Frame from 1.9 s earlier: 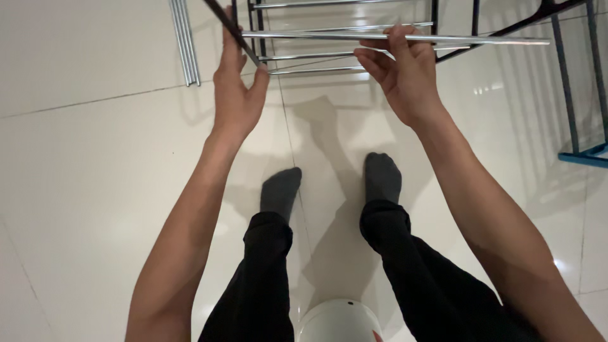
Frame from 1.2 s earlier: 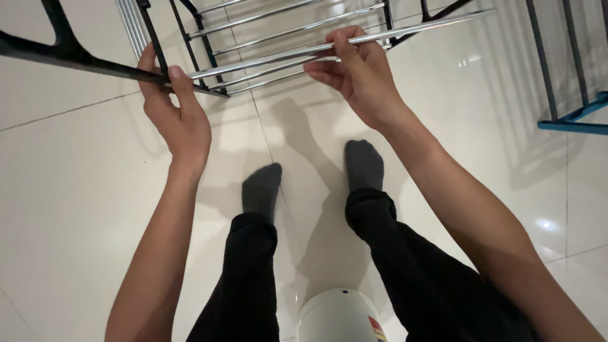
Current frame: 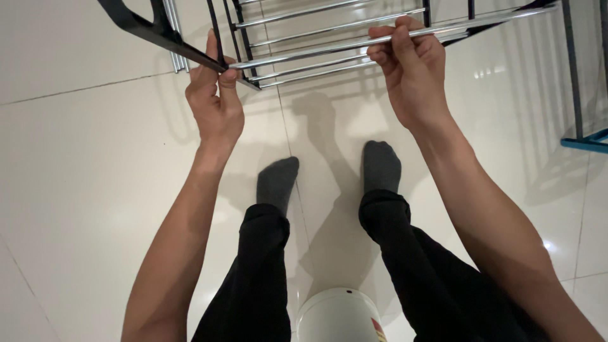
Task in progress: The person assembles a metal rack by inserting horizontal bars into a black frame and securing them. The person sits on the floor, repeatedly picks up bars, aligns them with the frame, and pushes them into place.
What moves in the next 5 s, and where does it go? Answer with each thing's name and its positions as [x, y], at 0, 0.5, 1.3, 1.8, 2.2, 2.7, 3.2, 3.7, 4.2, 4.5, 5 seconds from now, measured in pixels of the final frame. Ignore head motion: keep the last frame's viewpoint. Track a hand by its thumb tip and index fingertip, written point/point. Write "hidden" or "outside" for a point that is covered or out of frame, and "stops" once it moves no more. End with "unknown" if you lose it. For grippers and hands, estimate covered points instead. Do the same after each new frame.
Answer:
black-framed metal rack: [323, 33] [325, 32] [331, 29] [335, 29] [332, 29] [331, 30] [340, 29] [332, 7] [326, 4] [339, 13] [352, 41]
silver metal rod: [391, 38] [391, 33] [451, 30] [474, 2] [471, 2] [424, 2] [403, 1] outside outside [365, 29] [367, 46]
left hand: [236, 65]/[215, 32] [231, 65]/[210, 31] [213, 74]/[204, 31] outside/[225, 5] outside/[220, 12] outside/[224, 6] [207, 8]/outside outside outside [207, 14]/outside [203, 127]/[191, 134]
right hand: [406, 26]/[393, 21] [405, 22]/[393, 24] [433, 26]/[427, 20] outside outside outside outside outside outside [405, 59]/[397, 62] [477, 128]/[514, 77]

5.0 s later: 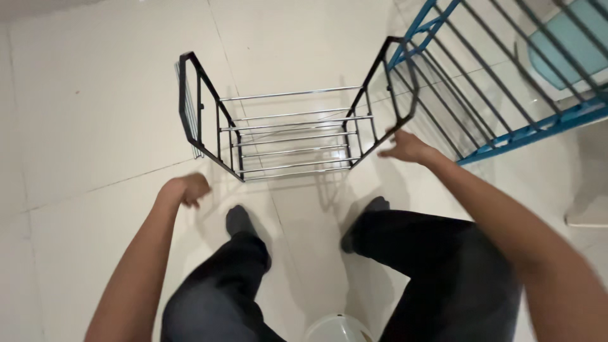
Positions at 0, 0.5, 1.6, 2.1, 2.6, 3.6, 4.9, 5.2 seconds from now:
black-framed metal rack: [295, 125] [294, 125] [299, 152] stops
silver metal rod: [295, 123] [295, 123] [301, 148] stops
left hand: [211, 189]/[203, 197] [324, 155]/[323, 145] [351, 156]/[356, 155] stops
right hand: [376, 155]/[386, 127] [360, 144]/[362, 130] [378, 173]/[380, 153] stops

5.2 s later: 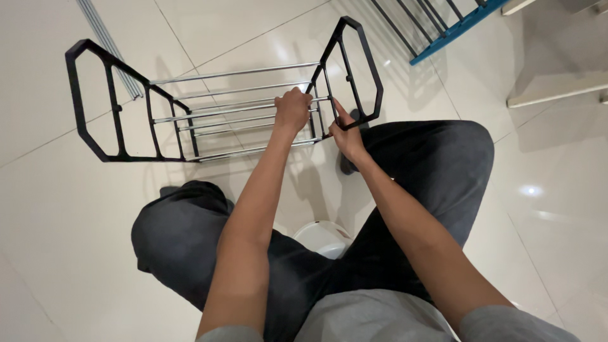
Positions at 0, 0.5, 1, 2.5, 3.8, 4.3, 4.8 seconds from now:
black-framed metal rack: [239, 111] [235, 113] [240, 117] [233, 105] [214, 97] [197, 65] [186, 9]
silver metal rod: [241, 109] [237, 110] [236, 120] [233, 102] [199, 93] [188, 57] outside
silver metal rod: hidden hidden hidden hidden hidden [134, 93] [103, 67]
left hand: [304, 107]/[309, 106] [307, 101]/[310, 104] [309, 105]/[306, 91] [175, 143]/[162, 117] [149, 110]/[141, 104] [151, 118]/[150, 116] [123, 120]/[123, 120]
right hand: [333, 126]/[333, 99] [329, 127]/[331, 96] [330, 115]/[334, 91] [330, 103]/[335, 71] [351, 50]/[346, 49] [341, 20]/[341, 21] [302, 76]/[310, 67]

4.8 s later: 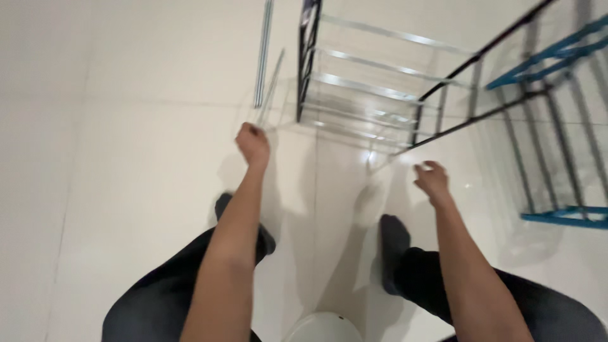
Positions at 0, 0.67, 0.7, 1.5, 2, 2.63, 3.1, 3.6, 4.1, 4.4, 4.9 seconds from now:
black-framed metal rack: [380, 81] [380, 81] [380, 81] [347, 86] [352, 94] [377, 84] [374, 86] [375, 89] [375, 89] [379, 89] [378, 93]
silver metal rod: [389, 67] [389, 67] [389, 67] [351, 75] [360, 82] [388, 73] [384, 74] [384, 77] stops
silver metal rod: [271, 87] [328, 128] [336, 131] [383, 136] [385, 133] [393, 125] [393, 120] [388, 122] [391, 119] stops
left hand: [256, 130]/[256, 130] [267, 74]/[268, 77] [270, 75]/[272, 79] [271, 85]/[249, 71] [281, 100]/[274, 91] [288, 118]/[287, 98] [295, 107]/[293, 98] [293, 110]/[293, 99] [290, 112]/[293, 99] [289, 117]/[293, 102] [296, 128]/[297, 111]
right hand: [415, 167]/[423, 164] [420, 144]/[425, 122] [417, 148]/[424, 124] [413, 152]/[413, 157] [411, 150]/[411, 150] [427, 135]/[420, 129] [426, 130]/[419, 124] [423, 130]/[414, 125] [427, 126]/[419, 122] [428, 122]/[420, 116] [435, 126]/[420, 114]

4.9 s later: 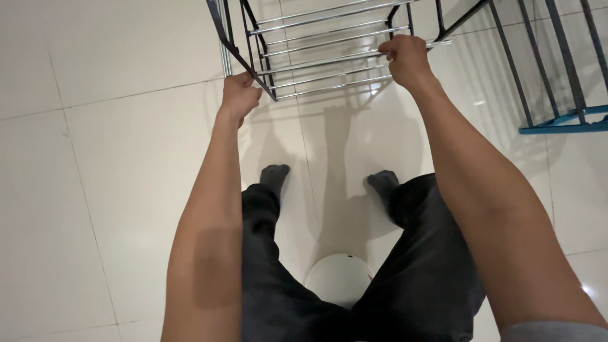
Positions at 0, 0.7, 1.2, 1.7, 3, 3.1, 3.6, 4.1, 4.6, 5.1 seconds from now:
black-framed metal rack: [333, 36] [314, 30] [314, 30] [315, 30] [316, 33] [317, 33] [318, 33] [318, 33] [317, 34] [313, 31]
silver metal rod: [337, 15] [317, 8] [317, 8] [310, 5] [312, 8] [312, 8] [313, 7] [313, 8] [312, 9] [307, 7]
silver metal rod: [353, 57] [327, 57] [318, 59] [315, 54] [318, 50] [319, 51] [320, 51] [321, 53] [321, 52] [314, 52]
left hand: [259, 91]/[258, 73] [294, 69]/[291, 51] [328, 61]/[321, 63] [325, 59]/[320, 62] [326, 54]/[325, 58] stops
right hand: [399, 60]/[381, 49] [366, 56]/[357, 54] [376, 55]/[374, 48] [417, 30]/[421, 32] [434, 33]/[429, 35] [434, 33]/[430, 35] [435, 33]/[432, 35] [437, 32]/[432, 35] [434, 32]/[429, 36] [416, 38]/[418, 38]

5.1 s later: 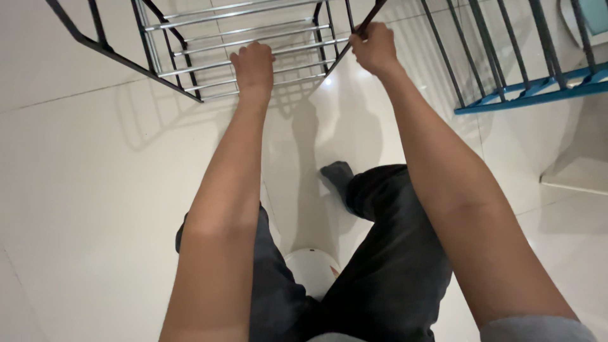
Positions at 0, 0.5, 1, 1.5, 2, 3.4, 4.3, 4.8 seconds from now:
black-framed metal rack: [247, 36] [255, 34] [259, 44] [246, 62] [261, 55] [246, 5] [265, 15] [265, 15]
silver metal rod: [235, 12] [239, 12] [226, 24] hidden hidden outside outside outside
silver metal rod: [254, 57] [262, 55] [267, 60] [257, 71] [263, 53] [256, 2] [269, 38] [269, 38]
silver metal rod: hidden hidden hidden hidden hidden [171, 63] [151, 134] [253, 48]
left hand: [271, 59]/[265, 62] [249, 56]/[247, 49] [176, 107]/[167, 89] [183, 100]/[177, 81] [191, 71]/[180, 54] [194, 109]/[192, 110] [71, 107]/[77, 107] [119, 13]/[139, 19]
right hand: [352, 34]/[354, 34] [361, 31]/[363, 29] [365, 29]/[366, 40] [361, 48]/[361, 55] [366, 49]/[370, 34] [385, 11]/[388, 9] [372, 38]/[389, 42] [334, 34]/[333, 55]

